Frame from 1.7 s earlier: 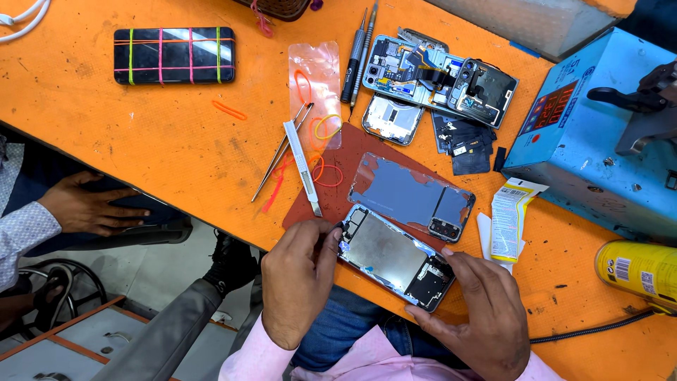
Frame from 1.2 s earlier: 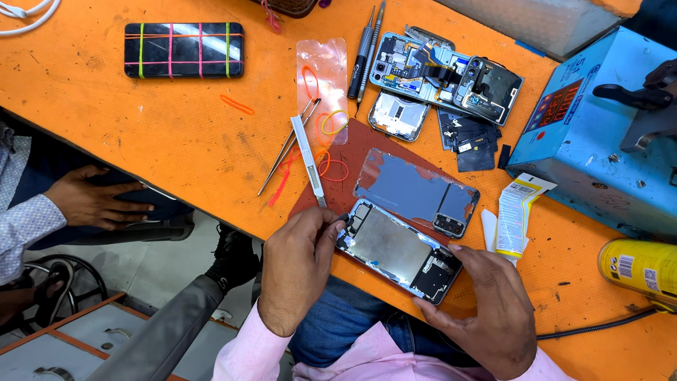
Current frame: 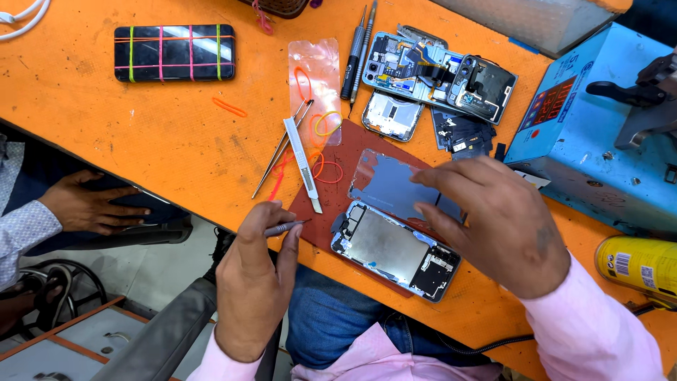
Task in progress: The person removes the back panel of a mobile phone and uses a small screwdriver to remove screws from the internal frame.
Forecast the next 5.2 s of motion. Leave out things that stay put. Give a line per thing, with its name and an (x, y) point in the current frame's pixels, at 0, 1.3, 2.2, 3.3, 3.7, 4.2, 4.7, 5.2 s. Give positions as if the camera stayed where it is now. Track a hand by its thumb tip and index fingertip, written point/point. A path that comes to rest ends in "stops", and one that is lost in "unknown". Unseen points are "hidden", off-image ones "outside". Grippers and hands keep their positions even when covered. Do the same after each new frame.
small silver screwdriver with red cap: (280, 229) hidden hidden (358, 201) (341, 198) (342, 198) hidden hidden
left hand: (296, 232)/(270, 205) (374, 217)/(369, 199) (365, 223)/(387, 186) (363, 214)/(356, 167) (360, 210)/(317, 160) (357, 205)/(326, 168) (372, 202)/(366, 168) (366, 213)/(381, 182)
right hand: (420, 213)/(419, 179) (421, 179)/(403, 149) (407, 210)/(398, 180) (381, 223)/(372, 203) (377, 218)/(374, 202) (409, 201)/(403, 195) (389, 235)/(403, 211) (388, 237)/(406, 213)

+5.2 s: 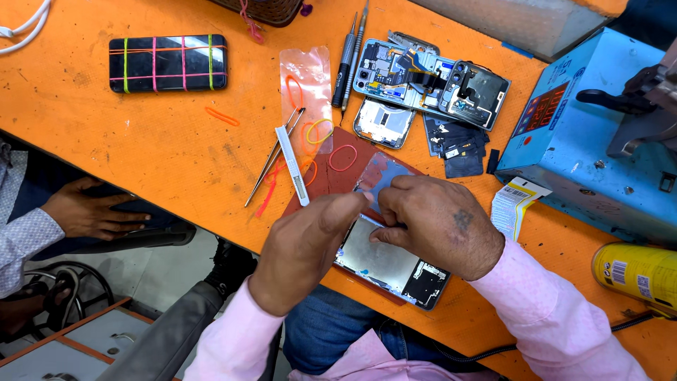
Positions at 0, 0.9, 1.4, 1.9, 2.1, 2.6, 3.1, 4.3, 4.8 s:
small silver screwdriver with red cap: hidden hidden hidden (290, 197) (293, 206) (278, 231) (326, 206) hidden (292, 205)
left hand: (352, 222)/(362, 193) (358, 205)/(344, 172) (356, 212)/(347, 184) (327, 203)/(268, 166) (333, 212)/(268, 176) (324, 224)/(249, 211) (342, 212)/(303, 184) (349, 216)/(358, 194) (328, 214)/(261, 181)
right hand: (377, 244)/(394, 220) (373, 244)/(392, 218) (373, 244)/(392, 218) (369, 242)/(375, 220) (361, 237)/(354, 221) (397, 193)/(395, 192) (375, 231)/(386, 212) (375, 231)/(385, 214) (368, 229)/(364, 212)

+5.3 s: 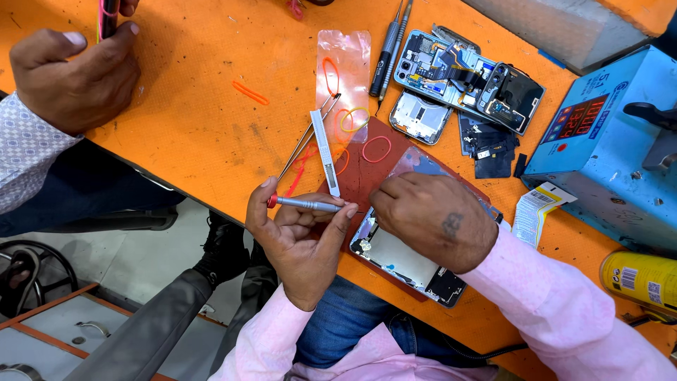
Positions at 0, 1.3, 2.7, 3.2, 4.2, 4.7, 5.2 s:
left hand: (349, 211)/(278, 181) (350, 211)/(277, 189) (348, 212)/(278, 189) (353, 216)/(285, 186) (375, 224)/(378, 193) (364, 232)/(381, 202) (381, 221)/(381, 184)
right hand: (382, 216)/(388, 210) (374, 216)/(387, 209) (382, 216)/(385, 204) (403, 249)/(373, 219) (402, 262)/(381, 226) (400, 265)/(379, 230) (397, 266)/(378, 227)

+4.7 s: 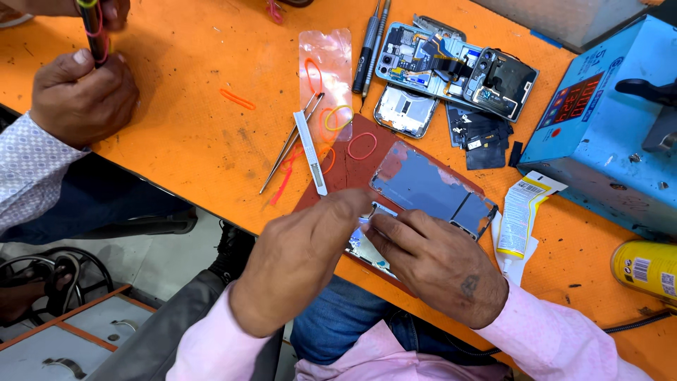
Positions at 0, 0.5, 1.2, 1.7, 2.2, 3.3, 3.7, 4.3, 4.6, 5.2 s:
small silver screwdriver with red cap: hidden hidden hidden (333, 216) (295, 227) (322, 246) (327, 245) hidden hidden hidden
left hand: (347, 232)/(358, 202) (364, 221)/(356, 184) (363, 218)/(366, 180) (363, 217)/(331, 181) (327, 219)/(280, 201) (339, 238)/(302, 242) (348, 239)/(312, 235) (347, 265)/(359, 230) (340, 248)/(348, 225) (350, 229)/(351, 198)
right hand: (393, 264)/(370, 230) (391, 265)/(369, 227) (386, 256)/(369, 224) (370, 236)/(369, 204) (421, 196)/(418, 183) (385, 242)/(363, 218) (381, 243)/(354, 214) (383, 247)/(353, 214) (383, 241)/(367, 210) (384, 242)/(370, 211)

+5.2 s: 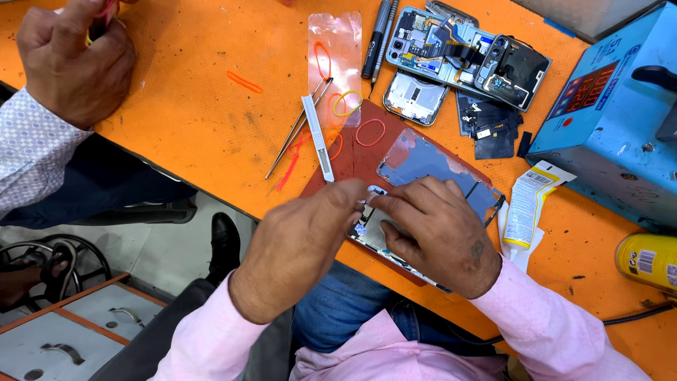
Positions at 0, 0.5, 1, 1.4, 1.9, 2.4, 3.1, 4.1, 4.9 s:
small silver screwdriver with red cap: hidden hidden hidden hidden (333, 214) (319, 218) (321, 222) hidden hidden
left hand: (356, 218)/(360, 186) (360, 211)/(355, 186) (364, 215)/(350, 184) (365, 216)/(356, 179) (362, 213)/(331, 183) (347, 217)/(314, 187) (347, 222)/(316, 193) (356, 248)/(368, 218) (360, 234)/(370, 213)
right hand: (389, 233)/(376, 201) (373, 236)/(369, 212) (377, 225)/(370, 208) (374, 233)/(373, 215) (384, 218)/(380, 209) (436, 232)/(434, 205) (408, 283)/(405, 235) (457, 224)/(458, 191) (417, 252)/(435, 206)

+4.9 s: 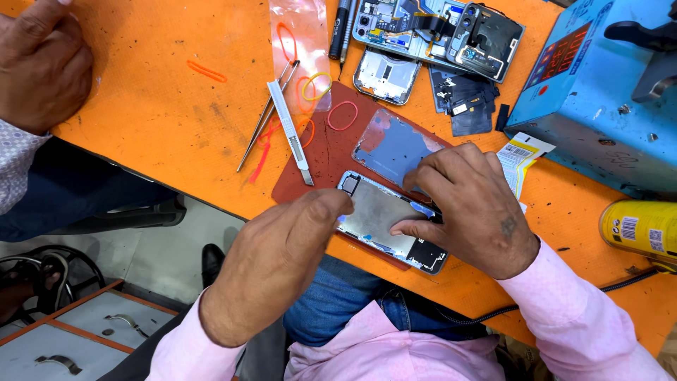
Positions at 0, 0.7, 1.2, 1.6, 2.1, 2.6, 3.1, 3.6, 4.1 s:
small silver screwdriver with red cap: hidden (328, 213) (316, 213) (307, 212) (265, 229) (264, 216) (282, 227) (292, 223) (303, 219)
left hand: (330, 222)/(337, 199) (345, 211)/(328, 185) (337, 214)/(320, 179) (334, 211)/(301, 177) (298, 219)/(251, 200) (295, 210)/(239, 193) (316, 221)/(258, 201) (302, 248)/(299, 223) (321, 222)/(299, 204)
right hand: (397, 238)/(412, 189) (392, 220)/(393, 198) (346, 214)/(336, 196) (341, 217)/(344, 202) (344, 221)/(344, 208) (337, 210)/(338, 196) (418, 183)/(419, 170) (422, 184)/(420, 162) (370, 238)/(372, 217)

